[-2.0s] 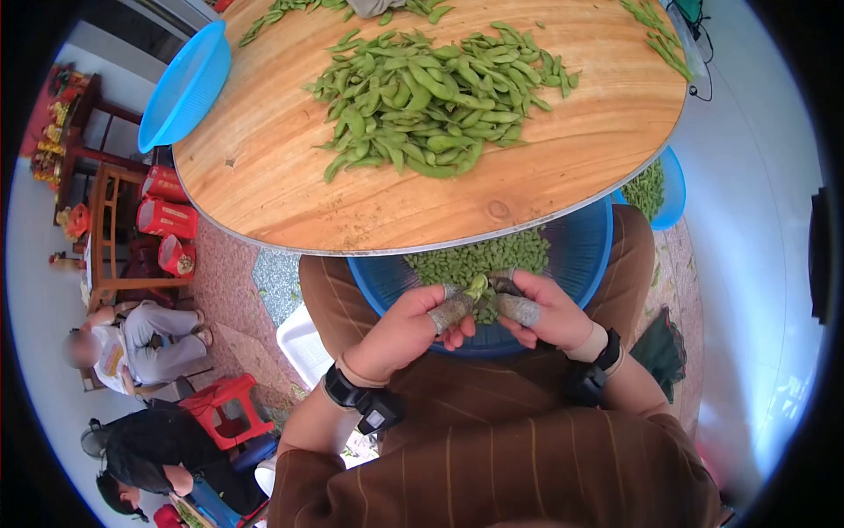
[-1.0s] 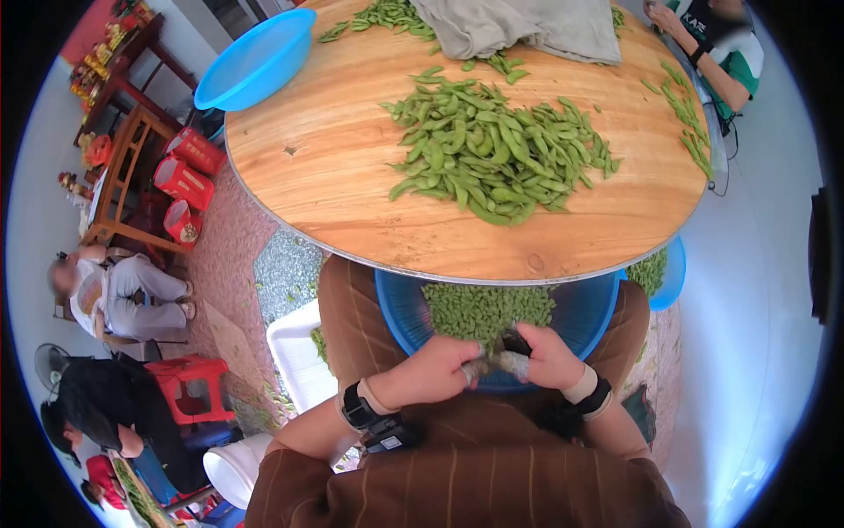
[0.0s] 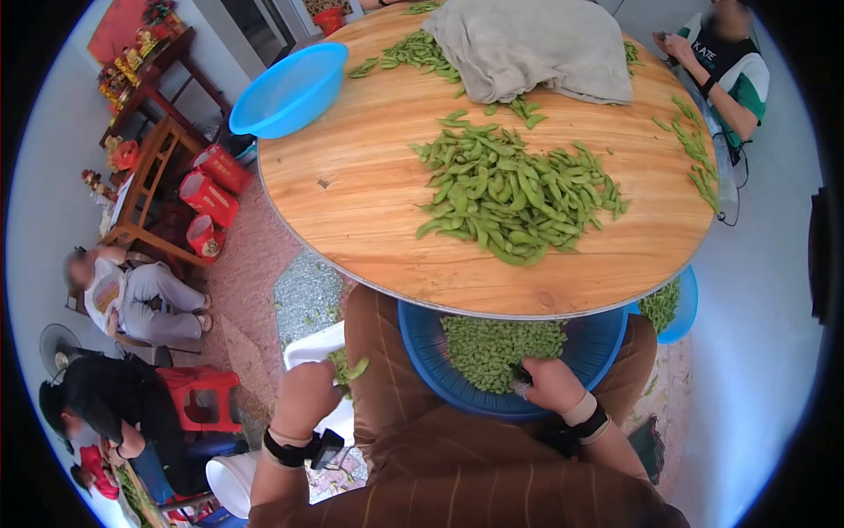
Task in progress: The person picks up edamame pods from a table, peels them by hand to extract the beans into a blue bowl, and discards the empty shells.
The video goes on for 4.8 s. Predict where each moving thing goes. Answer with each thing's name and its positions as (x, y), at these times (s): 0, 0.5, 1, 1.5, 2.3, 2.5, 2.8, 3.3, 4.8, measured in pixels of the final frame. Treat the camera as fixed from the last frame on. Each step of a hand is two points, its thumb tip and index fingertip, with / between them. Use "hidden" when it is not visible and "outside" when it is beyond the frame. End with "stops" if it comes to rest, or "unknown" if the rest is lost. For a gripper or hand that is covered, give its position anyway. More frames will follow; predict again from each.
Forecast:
green edamame pod: hidden (467, 190) (516, 343) (519, 356) (509, 364) (418, 363) hidden hidden hidden
green edamame pod: hidden hidden hidden hidden hidden hidden hidden (538, 271) (531, 351)
left hand: (334, 384)/(328, 381) (437, 211)/(458, 188) (505, 357)/(517, 344) (506, 367)/(513, 358) (501, 356)/(503, 364) (422, 376)/(415, 373) (398, 357)/(390, 337) (501, 313)/(504, 303) (512, 357)/(520, 345)
right hand: (524, 386)/(529, 374) (526, 385)/(538, 377) (541, 376)/(533, 352) (539, 382)/(526, 346) (533, 370)/(535, 355) (534, 376)/(540, 367) (522, 377)/(526, 366) (539, 384)/(548, 376) (545, 369)/(533, 363)

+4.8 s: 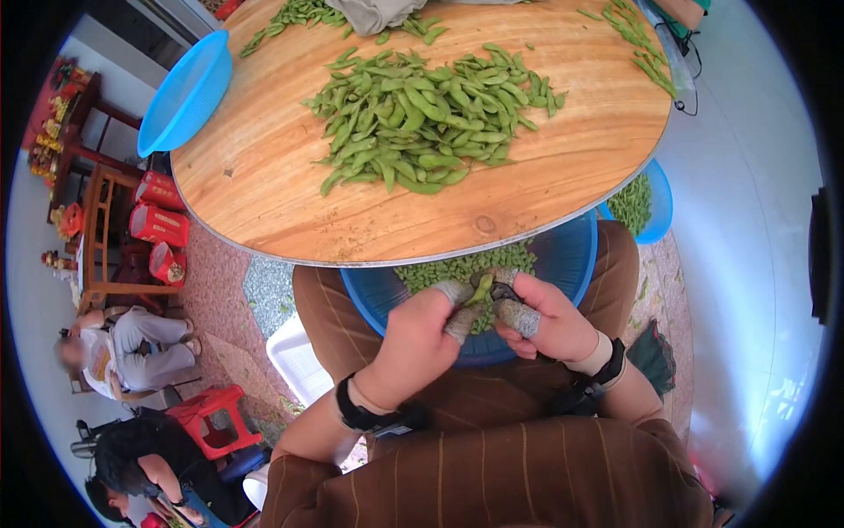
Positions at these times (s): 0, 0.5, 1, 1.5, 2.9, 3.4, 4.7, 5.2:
green edamame pod: hidden hidden hidden hidden (456, 163) (463, 254) (470, 295) (452, 323)
left hand: (462, 301)/(466, 285) (464, 305)/(456, 287) (472, 322)/(484, 319) (455, 320)/(464, 314) (289, 359)/(273, 352) (463, 283)/(479, 271) (449, 295)/(458, 309) (441, 315)/(443, 342)
right hand: (503, 308)/(488, 303) (493, 307)/(480, 302) (493, 313)/(504, 285) (501, 300)/(504, 284) (469, 182)/(478, 158) (478, 309)/(481, 279) (492, 306)/(487, 279) (465, 341)/(468, 316)

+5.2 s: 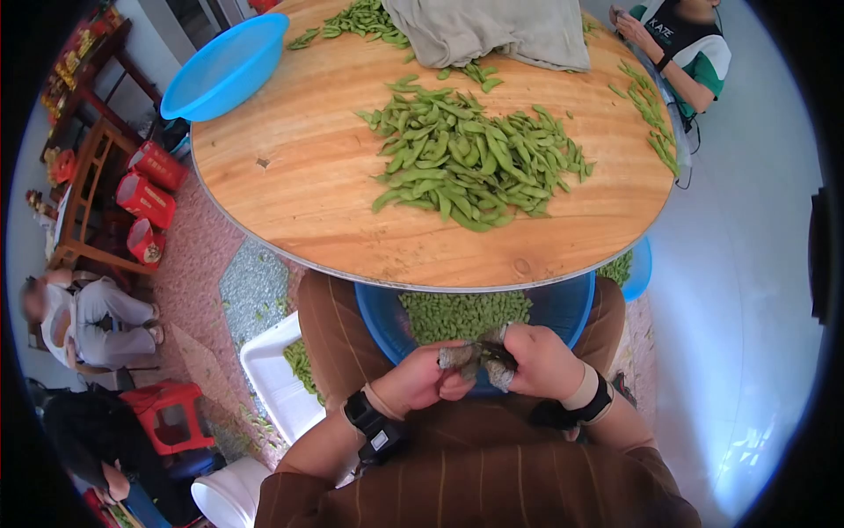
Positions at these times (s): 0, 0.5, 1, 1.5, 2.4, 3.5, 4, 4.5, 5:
green edamame pod: (477, 351) (471, 353) (331, 350) hidden hidden hidden hidden hidden hidden
green edamame pod: (472, 224) (472, 224) (472, 224) (465, 225) (487, 312) (488, 331) (492, 335) (482, 342) (490, 331)
left hand: (467, 344)/(467, 368) (459, 356)/(473, 374) (328, 364)/(321, 371) (442, 333)/(445, 321) (493, 336)/(511, 342) (477, 350)/(472, 339) (478, 346)/(490, 352) (461, 358)/(477, 352) (465, 354)/(479, 353)
right hand: (487, 369)/(493, 346) (477, 375)/(483, 349) (509, 258)/(509, 232) (488, 244)/(499, 230) (523, 349)/(504, 321) (507, 348)/(490, 337) (517, 350)/(494, 332) (493, 353)/(503, 333) (507, 346)/(510, 333)

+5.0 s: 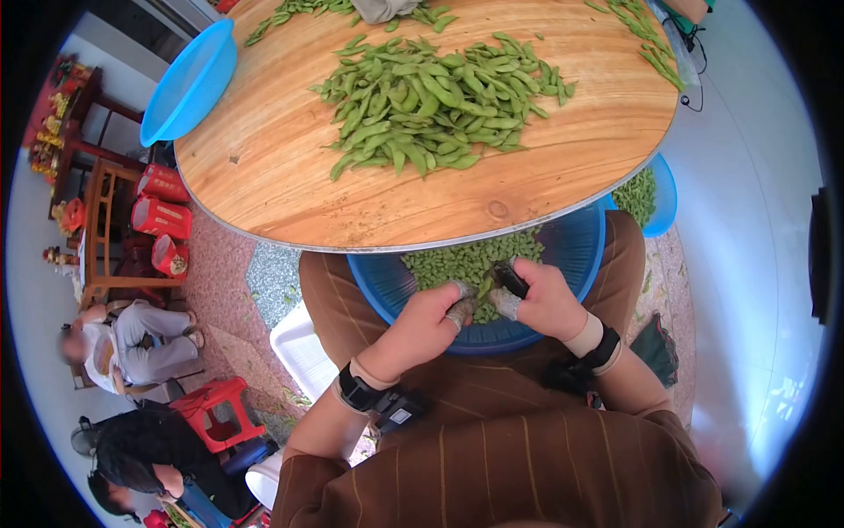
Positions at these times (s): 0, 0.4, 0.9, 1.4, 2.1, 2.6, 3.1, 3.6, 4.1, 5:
green edamame pod: (485, 285) (487, 279) (502, 294) (486, 289) (372, 297) hidden hidden hidden hidden hidden
green edamame pod: hidden hidden hidden hidden hidden (466, 110) (478, 274) (473, 271) (472, 298) (476, 316)
left hand: (456, 313)/(471, 311) (462, 304)/(469, 304) (466, 291)/(487, 307) (475, 305)/(480, 310) (360, 311)/(374, 282) (322, 313)/(317, 285) (474, 295)/(483, 276) (470, 295)/(478, 269) (470, 305)/(466, 295) (459, 335)/(470, 338)
right hand: (501, 301)/(505, 285) (495, 291)/(504, 298) (507, 300)/(497, 296) (490, 304)/(489, 305) (493, 197)/(511, 180) (491, 143)/(496, 124) (507, 301)/(495, 268) (509, 295)/(480, 271) (501, 311)/(472, 282) (496, 317)/(501, 302)

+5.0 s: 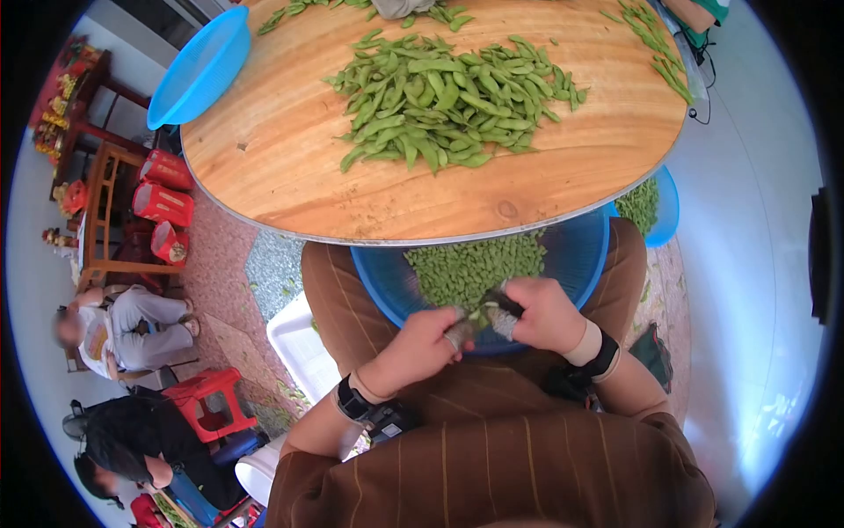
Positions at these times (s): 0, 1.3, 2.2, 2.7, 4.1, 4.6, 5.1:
green edamame pod: hidden hidden (505, 239) (516, 264) (503, 275) (492, 274) (480, 300)
left hand: (461, 333)/(472, 337) (387, 306)/(374, 290) (493, 281)/(507, 281) (482, 280)/(486, 252) (492, 299)/(501, 296) (474, 299)/(493, 302) (454, 320)/(467, 317)
right hand: (499, 317)/(504, 302) (518, 139)/(517, 112) (533, 261)/(527, 228) (522, 281)/(507, 245) (526, 285)/(496, 269) (517, 298)/(493, 285) (506, 310)/(515, 293)

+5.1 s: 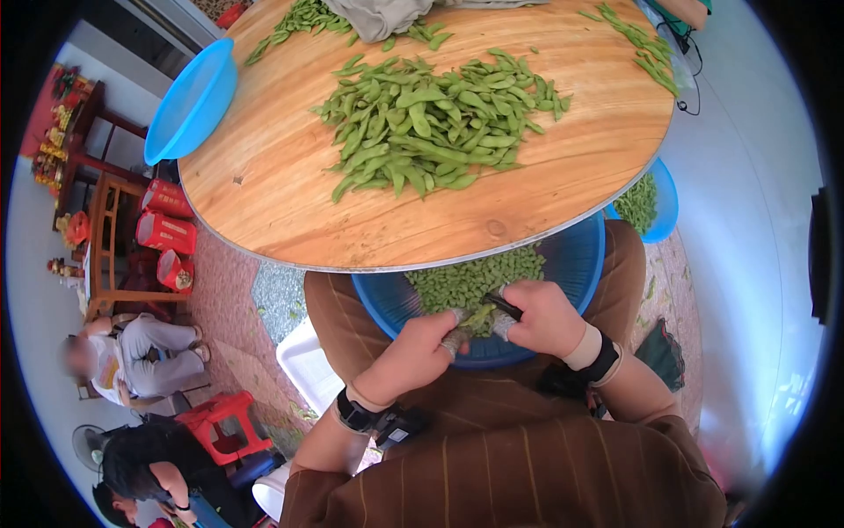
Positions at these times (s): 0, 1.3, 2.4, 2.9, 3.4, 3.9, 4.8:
green edamame pod: (477, 317) (326, 324) hidden hidden hidden hidden hidden
green edamame pod: hidden hidden (489, 275) (489, 282) (483, 289) (485, 300) (491, 303)
left hand: (453, 338)/(466, 334) (339, 346)/(323, 318) (481, 309)/(495, 283) (469, 303)/(477, 279) (468, 321)/(466, 301) (469, 325)/(484, 322) (473, 311)/(483, 302)
right hand: (504, 324)/(512, 307) (468, 177)/(458, 143) (518, 313)/(502, 295) (510, 304)/(489, 287) (496, 311)/(480, 290) (495, 317)/(487, 274) (507, 318)/(521, 302)

